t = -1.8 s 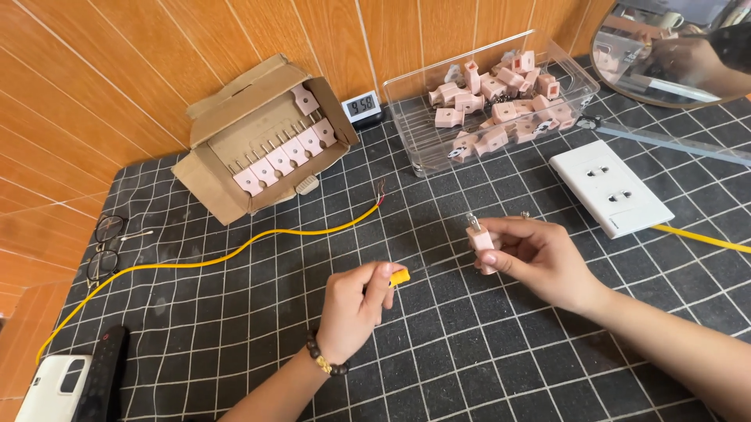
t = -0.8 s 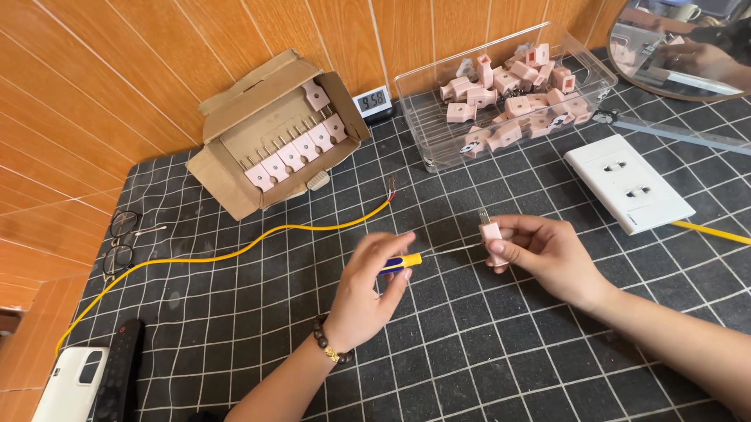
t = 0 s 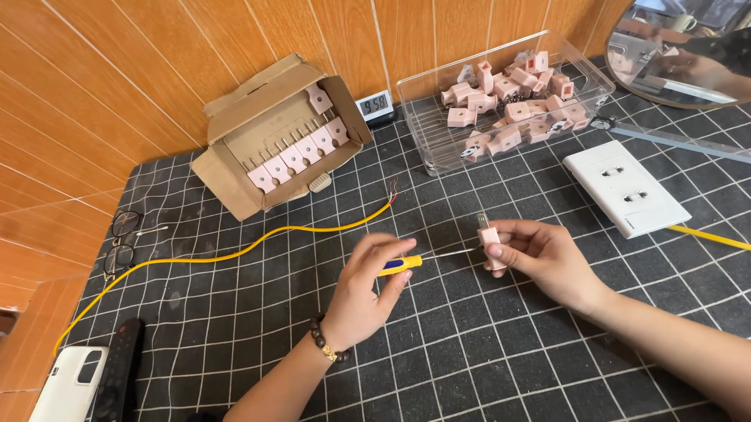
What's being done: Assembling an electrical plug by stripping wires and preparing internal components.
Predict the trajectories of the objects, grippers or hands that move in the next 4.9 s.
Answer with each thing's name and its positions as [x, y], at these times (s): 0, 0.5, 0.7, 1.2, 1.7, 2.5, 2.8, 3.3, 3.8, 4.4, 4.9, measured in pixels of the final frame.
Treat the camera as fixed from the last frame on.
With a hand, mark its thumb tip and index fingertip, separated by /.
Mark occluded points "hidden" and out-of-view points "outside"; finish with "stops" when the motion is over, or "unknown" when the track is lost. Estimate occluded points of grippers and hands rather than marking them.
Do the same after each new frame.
pink plug shell, ribbed half: [494, 244] [495, 243] [494, 243] [503, 230] [500, 229] [495, 251] [500, 242] stops
left hand: [405, 268]/[413, 240] [410, 271]/[418, 256] [419, 280]/[419, 255] [410, 278]/[407, 258] [415, 278]/[417, 265] [404, 275]/[415, 268] [414, 278]/[426, 266] [412, 273]/[426, 262] [408, 271]/[418, 258] [416, 279]/[420, 263] [421, 285]/[427, 260]
right hand: [489, 250]/[481, 229] [494, 251]/[481, 228] [493, 252]/[480, 226] [509, 231]/[477, 221] [505, 241]/[473, 228] [494, 270]/[480, 233] [499, 256]/[487, 224] [493, 251]/[485, 228] stops

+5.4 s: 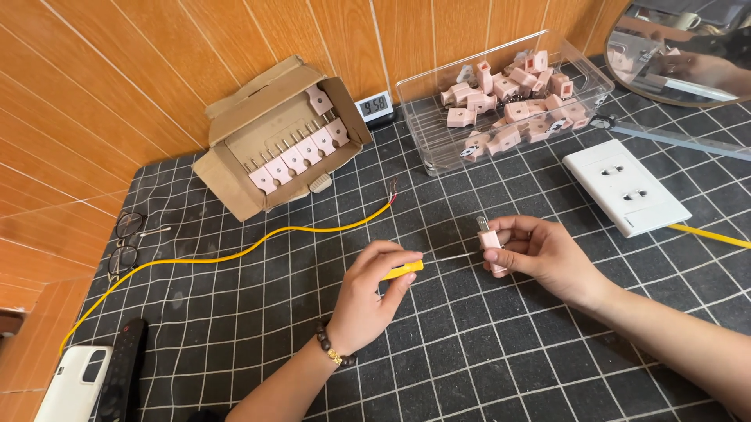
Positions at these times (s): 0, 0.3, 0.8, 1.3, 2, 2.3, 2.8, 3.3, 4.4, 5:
yellow and blue screwdriver: [412, 266] [413, 270] [414, 271] [415, 267] [418, 270] [429, 278] [413, 260] [414, 264] stops
pink plug shell, hollow half: [488, 251] [489, 250] [490, 250] [491, 249] [492, 252] [498, 240] [471, 231] [484, 223] stops
pink plug shell, ribbed half: [494, 246] [495, 245] [496, 245] [497, 244] [499, 248] [504, 235] [498, 247] hidden [534, 194] [534, 194]
metal plug prong: hidden hidden hidden hidden hidden hidden hidden hidden [512, 259] [507, 228]
left hand: [410, 273]/[419, 257] [419, 280]/[420, 261] [420, 273]/[422, 259] [420, 278]/[424, 257] [409, 268]/[420, 264] [423, 282]/[429, 270] [404, 261]/[412, 253] [408, 265]/[414, 256] [407, 267]/[415, 260] [413, 275]/[416, 259]
right hand: [492, 257]/[484, 230] [492, 255]/[484, 229] [483, 255]/[481, 231] [485, 252]/[484, 229] [488, 247]/[481, 233] [500, 233]/[494, 225] [492, 242]/[471, 229] [520, 244]/[488, 215] [521, 276]/[514, 254] [512, 237]/[505, 227]

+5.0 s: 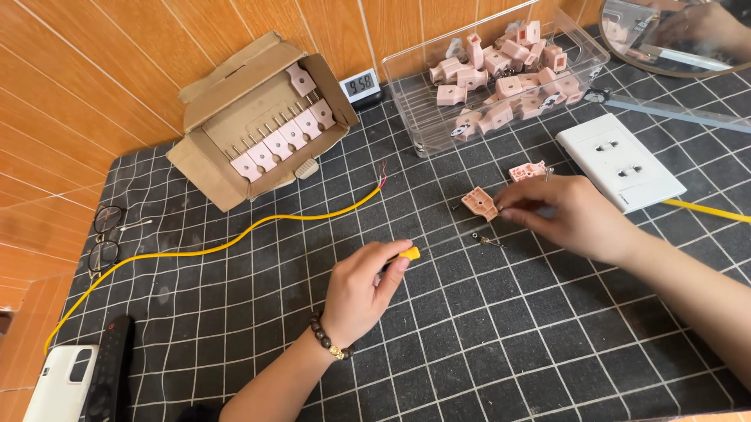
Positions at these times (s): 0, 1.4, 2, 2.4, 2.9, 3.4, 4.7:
metal plug prong: [501, 210] [486, 226] [488, 227] [491, 224] [489, 223] [495, 215] hidden
left hand: [404, 262]/[408, 245] [404, 260]/[414, 240] [404, 259]/[410, 243] [414, 266]/[418, 242] [406, 257]/[415, 243] [382, 246]/[396, 238] [386, 250]/[399, 243]
right hand: [506, 219]/[499, 208] [486, 225]/[480, 219] [486, 231]/[481, 223] [488, 225]/[482, 217] [490, 226]/[484, 218] [497, 214]/[488, 206] [505, 245]/[502, 235]

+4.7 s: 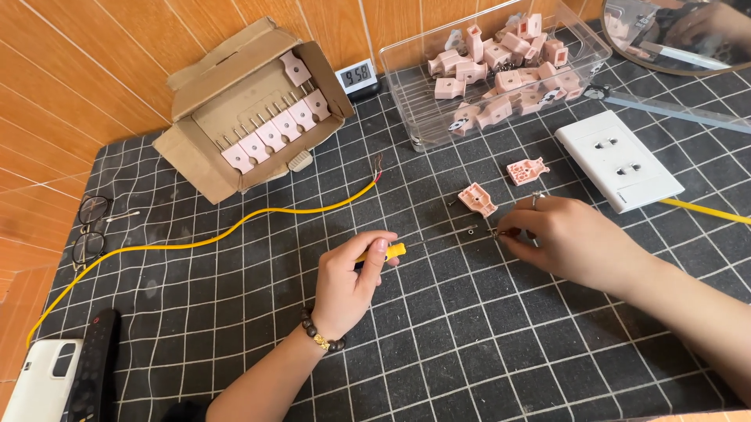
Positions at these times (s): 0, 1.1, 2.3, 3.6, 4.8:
metal plug prong: [500, 233] [491, 223] stops
yellow cable with stripped end: [219, 238] [219, 238] [219, 238] [219, 238] [229, 252]
left hand: [382, 246]/[395, 239] [403, 255]/[411, 239] [392, 247]/[404, 240] [403, 255]/[411, 234] [382, 236]/[373, 222]
right hand: [503, 243]/[500, 232] [496, 224]/[486, 221] [485, 231]/[481, 223] [488, 227]/[485, 221] [488, 222]/[485, 215]

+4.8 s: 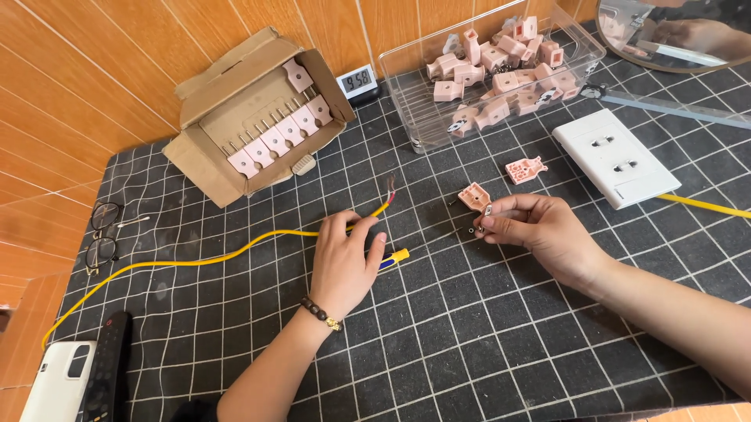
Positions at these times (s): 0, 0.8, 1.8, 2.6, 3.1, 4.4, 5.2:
yellow and blue screwdriver: [399, 256] hidden hidden [394, 267] [391, 240] [391, 262] [397, 257]
metal plug prong: [483, 222] [474, 237] [468, 264] [476, 236] stops
yellow cable with stripped end: [235, 253] [246, 288] [251, 279] [257, 297] stops
left hand: [382, 237]/[374, 223] [411, 272]/[425, 247] [414, 283]/[436, 272] [388, 263]/[398, 250] [369, 248]/[387, 230] [382, 257]/[389, 259] [393, 264]/[406, 259]
right hand: [486, 222]/[484, 215] [482, 242]/[474, 230] [476, 266]/[467, 257] [481, 228]/[471, 233] [481, 234]/[472, 230] [474, 245]/[467, 233] [473, 246]/[470, 235]

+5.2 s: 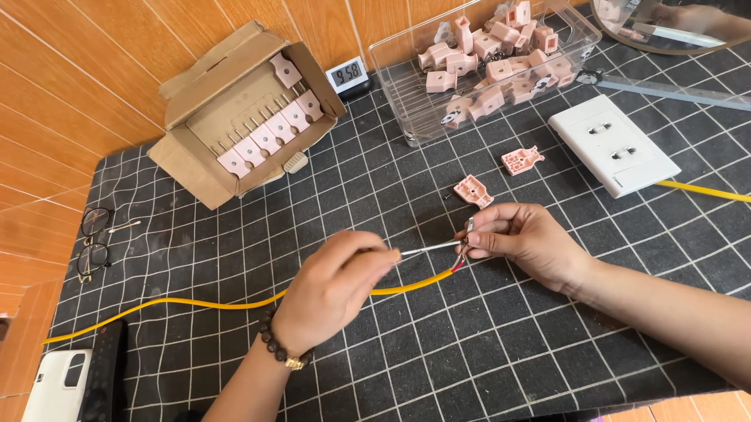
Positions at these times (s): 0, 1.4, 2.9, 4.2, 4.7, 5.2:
yellow and blue screwdriver: [391, 256] [375, 244] [375, 244] [375, 244] [381, 241] [374, 244]
metal plug prong: [468, 233] [468, 238] [461, 229] [453, 224] [452, 229] [443, 216]
left hand: [387, 262]/[400, 257] [435, 290]/[435, 279] [432, 283]/[434, 275] [424, 274]/[428, 263] [380, 252]/[389, 231] [418, 277]/[425, 261]
right hand: [470, 240]/[466, 229] [473, 245]/[468, 237] [477, 236]/[467, 231] [470, 247]/[459, 237] [470, 238]/[463, 240] [488, 218]/[482, 213]

